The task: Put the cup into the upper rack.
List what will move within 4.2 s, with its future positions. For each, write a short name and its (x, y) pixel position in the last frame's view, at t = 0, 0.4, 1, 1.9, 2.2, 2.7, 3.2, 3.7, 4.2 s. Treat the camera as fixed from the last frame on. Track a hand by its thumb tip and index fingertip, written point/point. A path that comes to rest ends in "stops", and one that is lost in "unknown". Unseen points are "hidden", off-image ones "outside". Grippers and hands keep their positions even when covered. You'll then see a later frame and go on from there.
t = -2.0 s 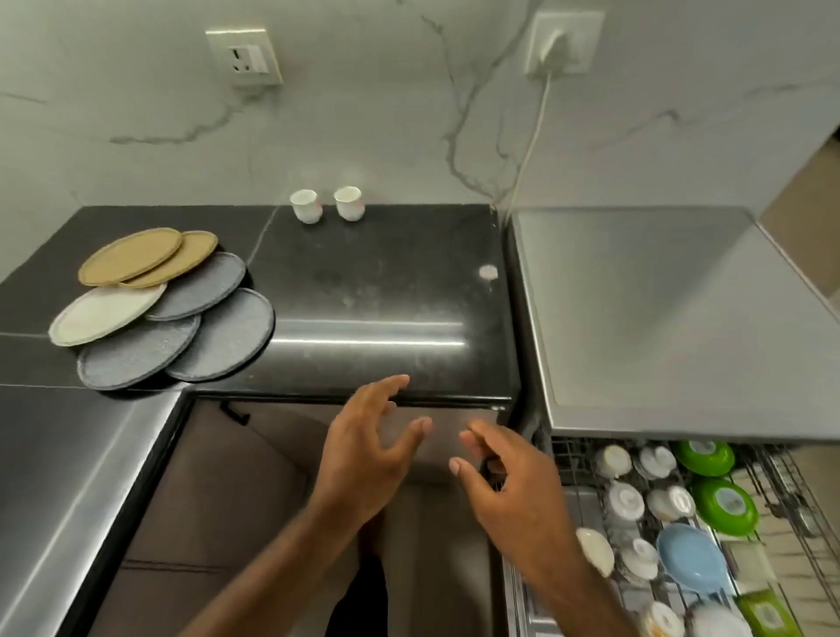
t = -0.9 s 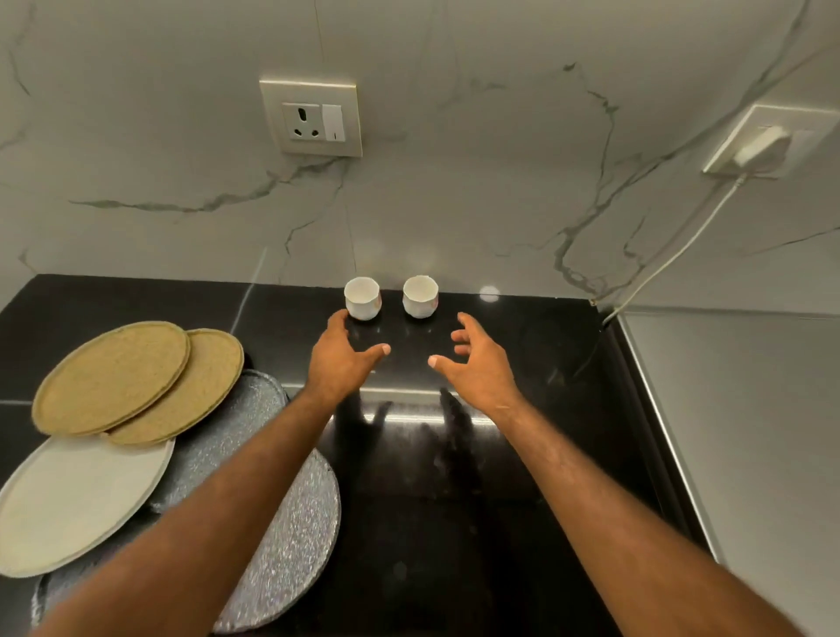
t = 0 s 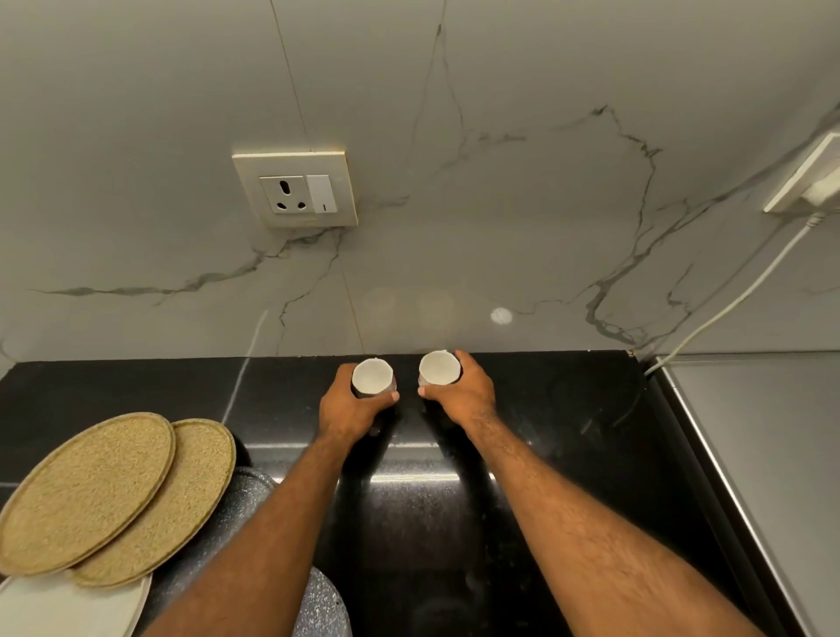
small white cup: (374, 380) (409, 477) outside outside outside outside outside outside outside
small white cup: (440, 372) (489, 466) outside outside outside outside outside outside outside
left hand: (398, 399)/(368, 376) (445, 518)/(409, 470) outside outside outside outside outside outside outside
right hand: (418, 396)/(443, 370) (470, 510)/(488, 466) outside outside outside outside outside outside outside

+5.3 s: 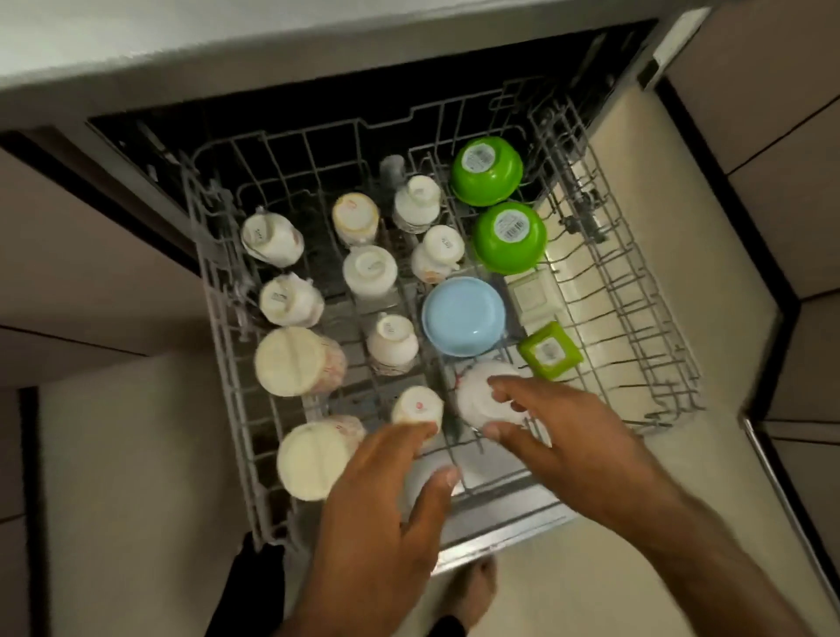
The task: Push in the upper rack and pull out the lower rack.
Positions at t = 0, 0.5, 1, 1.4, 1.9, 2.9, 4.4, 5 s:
upper dishwasher rack: (433, 322) (444, 321) (429, 261) (410, 188) (385, 146) (372, 160) stops
lower dishwasher rack: hidden hidden hidden hidden (388, 229) (388, 229) (433, 337) (444, 377)
left hand: (454, 471)/(446, 424) (457, 512)/(450, 495) (433, 422)/(434, 404) (396, 314)/(397, 299) (360, 196)/(364, 192) (383, 296)/(371, 256) (441, 433)/(435, 436) (468, 484)/(453, 494)
right hand: (485, 430)/(482, 385) (545, 492)/(520, 467) (522, 385)/(508, 374) (477, 294)/(471, 279) (433, 190)/(427, 172) (416, 277)/(419, 242) (475, 426)/(465, 406) (483, 490)/(485, 468)

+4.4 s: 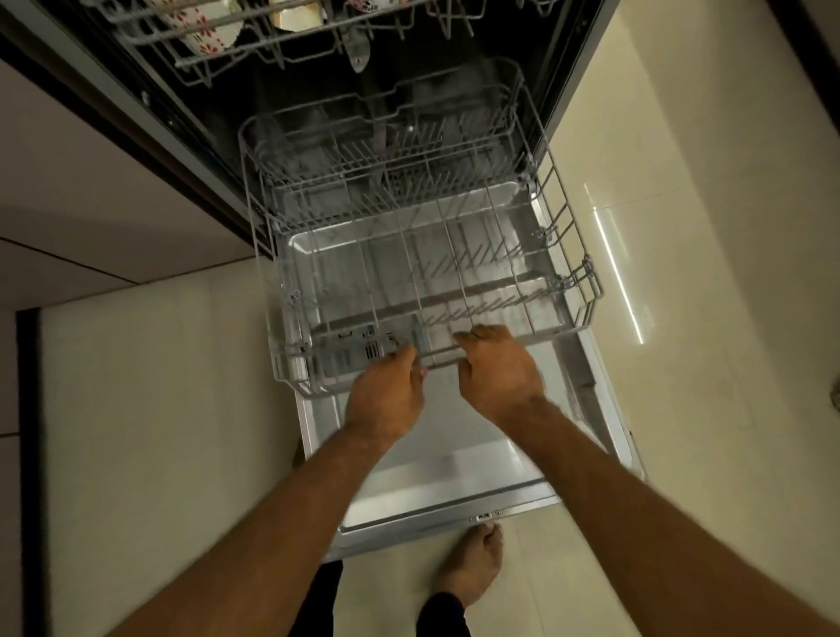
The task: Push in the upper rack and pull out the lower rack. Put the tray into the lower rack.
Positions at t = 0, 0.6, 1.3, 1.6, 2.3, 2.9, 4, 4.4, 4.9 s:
lower dishwasher rack: (413, 236) (428, 294) (416, 280) stops
left hand: (423, 365)/(417, 369) (451, 426)/(434, 440) (298, 184)/(216, 84) unknown
right hand: (468, 360)/(459, 337) (472, 438)/(478, 413) (342, 214)/(405, 71) unknown

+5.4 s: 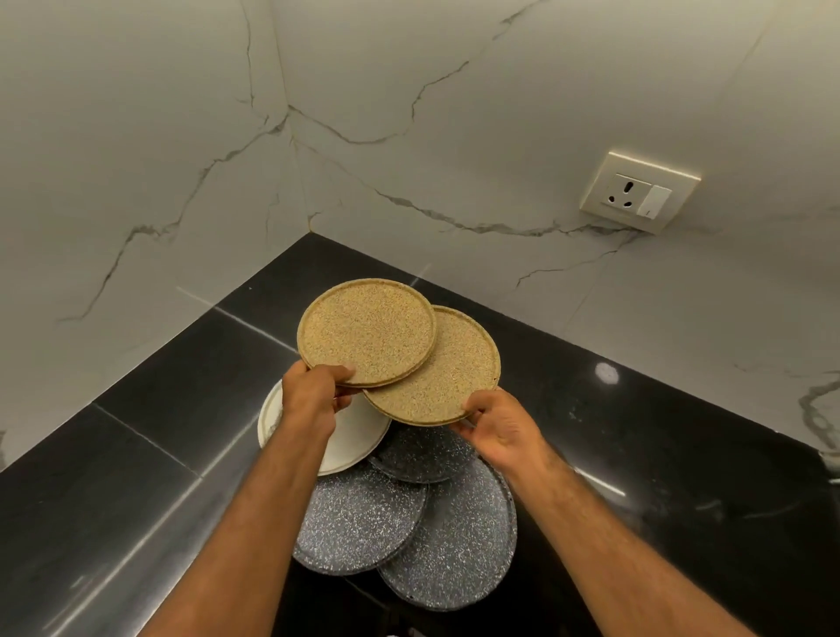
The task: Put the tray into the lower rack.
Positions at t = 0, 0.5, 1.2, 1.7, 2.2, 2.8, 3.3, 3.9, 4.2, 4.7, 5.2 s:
tan speckled round tray: (366, 332) (443, 455) outside outside hidden outside outside outside outside outside outside
tan speckled round tray: (440, 368) (582, 530) outside hidden hidden hidden outside outside outside outside outside
left hand: (353, 373)/(336, 364) (430, 560)/(412, 524) outside unknown
right hand: (458, 411)/(460, 387) (639, 596)/(611, 553) outside unknown

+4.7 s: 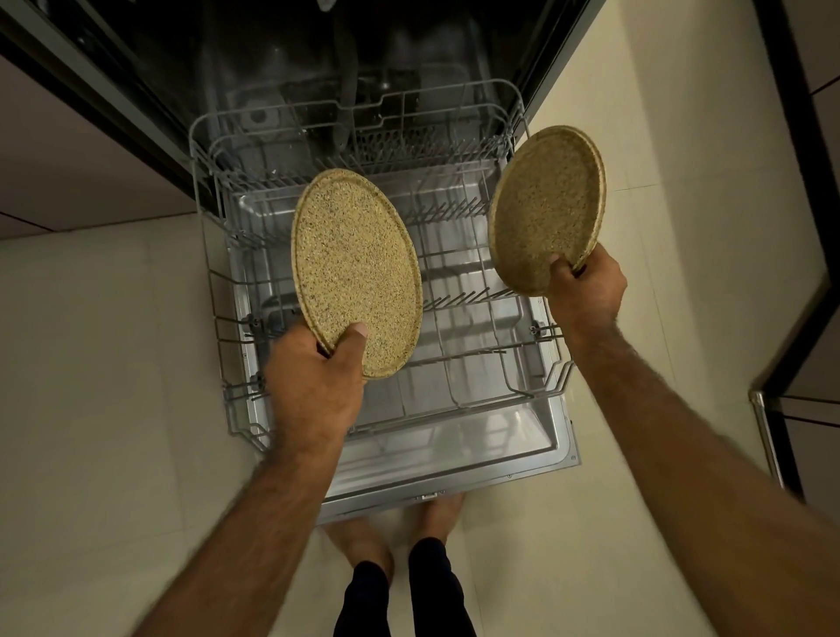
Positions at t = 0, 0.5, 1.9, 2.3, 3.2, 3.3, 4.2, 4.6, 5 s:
tan speckled round tray: (357, 272) (360, 276) (526, 212) (505, 219) (496, 222) stops
left hand: (359, 324)/(354, 327) (363, 328)/(361, 320) (355, 330)/(319, 320) (354, 337)/(322, 325) (331, 312)/(229, 237) (292, 281)/(148, 161) unknown
right hand: (560, 255)/(564, 244) (553, 253)/(553, 241) (549, 261)/(543, 260) (525, 258)/(529, 246) (445, 265)/(492, 199) (404, 242)/(453, 154) unknown

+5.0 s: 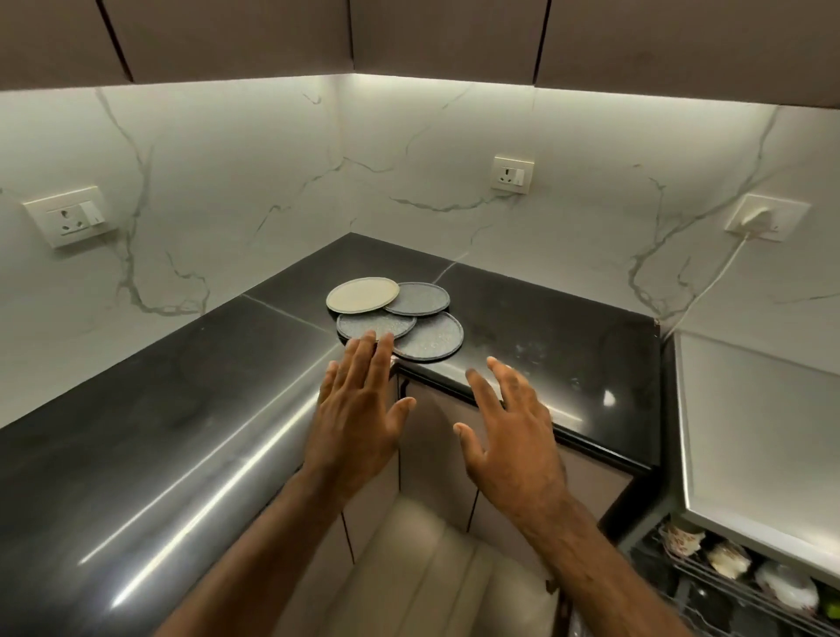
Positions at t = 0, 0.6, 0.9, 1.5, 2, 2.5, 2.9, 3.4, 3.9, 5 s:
white round tray: (362, 294) (362, 294) (362, 294) (362, 292) (366, 281) (398, 294) (420, 327) (433, 429) (610, 610) outside
grey speckled round tray: (417, 298) (417, 298) (417, 298) (416, 296) (414, 283) (453, 314) (498, 346) (544, 473) outside outside
left hand: (412, 392)/(380, 325) (388, 307)/(369, 266) (374, 289)/(360, 275) (353, 303)/(325, 293) (359, 292)/(352, 290) (387, 300)/(379, 304) (413, 342)/(406, 334) (430, 468)/(423, 443) outside/(601, 633) outside
right hand: (454, 418)/(471, 361) (426, 327)/(432, 290) (407, 299)/(417, 279) (425, 298)/(446, 303) (420, 293)/(428, 290) (467, 310)/(469, 307) (514, 351)/(515, 342) (579, 489)/(582, 489) outside outside

